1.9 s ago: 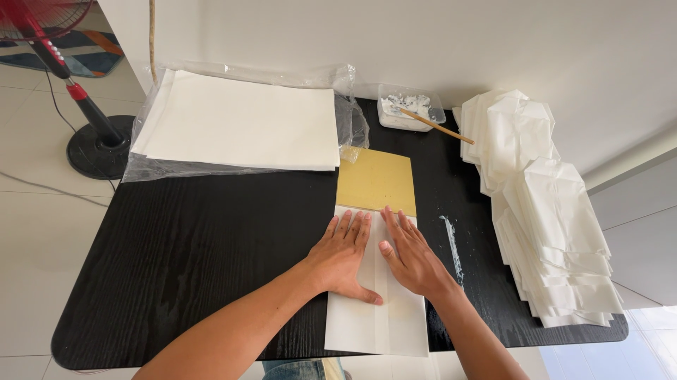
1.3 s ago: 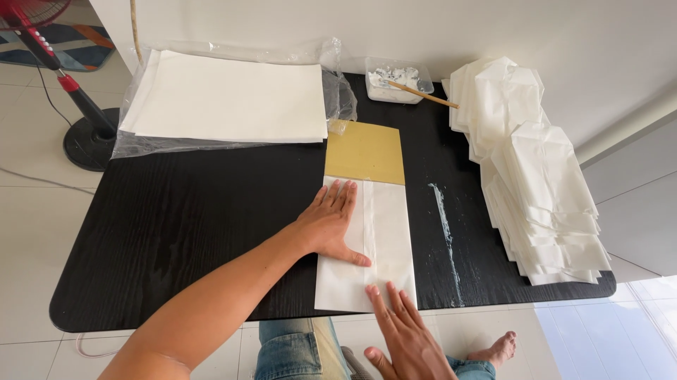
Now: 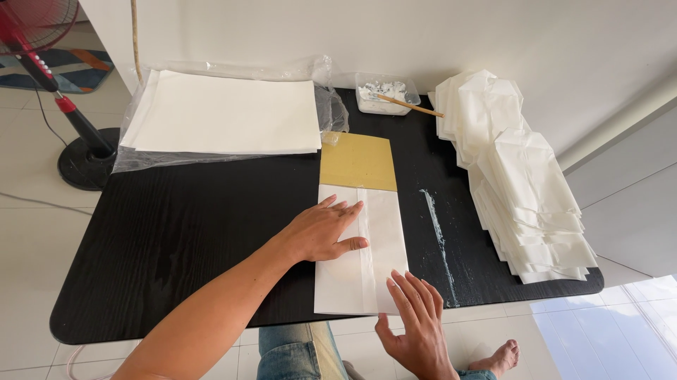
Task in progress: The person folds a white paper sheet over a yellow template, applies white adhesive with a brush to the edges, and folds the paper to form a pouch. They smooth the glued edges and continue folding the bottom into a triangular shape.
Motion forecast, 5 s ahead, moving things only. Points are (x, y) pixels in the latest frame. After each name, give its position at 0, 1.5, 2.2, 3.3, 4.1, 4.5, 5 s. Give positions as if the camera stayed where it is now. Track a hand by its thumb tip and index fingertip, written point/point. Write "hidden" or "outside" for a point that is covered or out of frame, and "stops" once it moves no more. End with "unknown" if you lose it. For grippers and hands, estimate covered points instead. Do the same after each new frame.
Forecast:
white folded paper pouch: (362, 251) (355, 233) (356, 221) (354, 237) stops
left hand: (367, 245)/(362, 202) (346, 244)/(361, 207) (331, 233)/(341, 199) (343, 231)/(341, 207) (337, 240)/(369, 240) (339, 240)/(366, 238) (332, 240)/(346, 228)
right hand: (381, 314)/(388, 280) (376, 247)/(391, 222) (387, 234)/(384, 231) (386, 233)/(377, 226) (382, 240)/(377, 219) (379, 241)/(370, 217) (376, 240)/(368, 216)

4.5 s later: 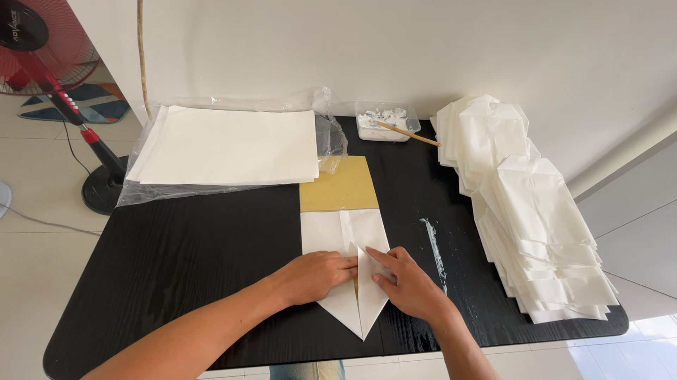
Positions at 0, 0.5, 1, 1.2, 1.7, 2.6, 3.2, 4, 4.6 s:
left hand: (336, 273)/(364, 270) (329, 272)/(344, 260) (344, 296)/(349, 256) (354, 310)/(350, 256) (360, 336)/(350, 254) (361, 331)/(347, 248) (357, 342)/(348, 252) (332, 274)/(323, 258) (331, 269)/(336, 268)
right hand: (376, 275)/(368, 249) (373, 274)/(365, 247) (358, 288)/(357, 254) (353, 312)/(354, 251) (357, 339)/(350, 244) (361, 344)/(349, 242) (351, 350)/(350, 250) (362, 275)/(371, 270) (366, 273)/(362, 267)

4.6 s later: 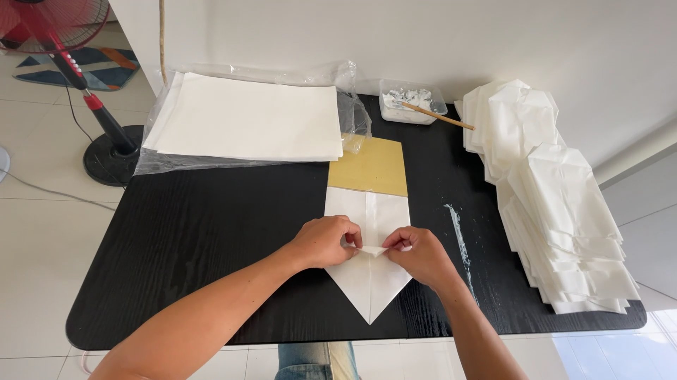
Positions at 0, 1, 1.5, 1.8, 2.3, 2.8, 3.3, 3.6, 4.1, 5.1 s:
white folded paper pouch: (369, 249) (369, 249) (369, 249) (373, 251) (376, 233) (377, 236) (374, 244) (372, 241) (373, 236) (374, 236)
wooden-handled glue brush: (436, 115) (436, 115) (436, 115) (436, 115) (440, 107) (465, 104) (483, 144) (481, 188) (470, 182) (473, 191)
left hand: (353, 251)/(358, 250) (363, 265)/(355, 254) (361, 259)/(355, 250) (369, 264)/(362, 244) (370, 241)/(365, 242) (369, 239)/(362, 241) (365, 237)/(362, 231) (363, 231)/(360, 228) (368, 232)/(360, 227) (377, 243)/(356, 231)
right hand: (389, 256)/(384, 250) (373, 270)/(386, 259) (371, 276)/(384, 258) (389, 246)/(394, 236) (459, 112)/(453, 114) (500, 103)/(484, 111) (564, 140)/(532, 153) (555, 154)/(527, 171) (529, 153)/(508, 171) (532, 172)/(513, 185)

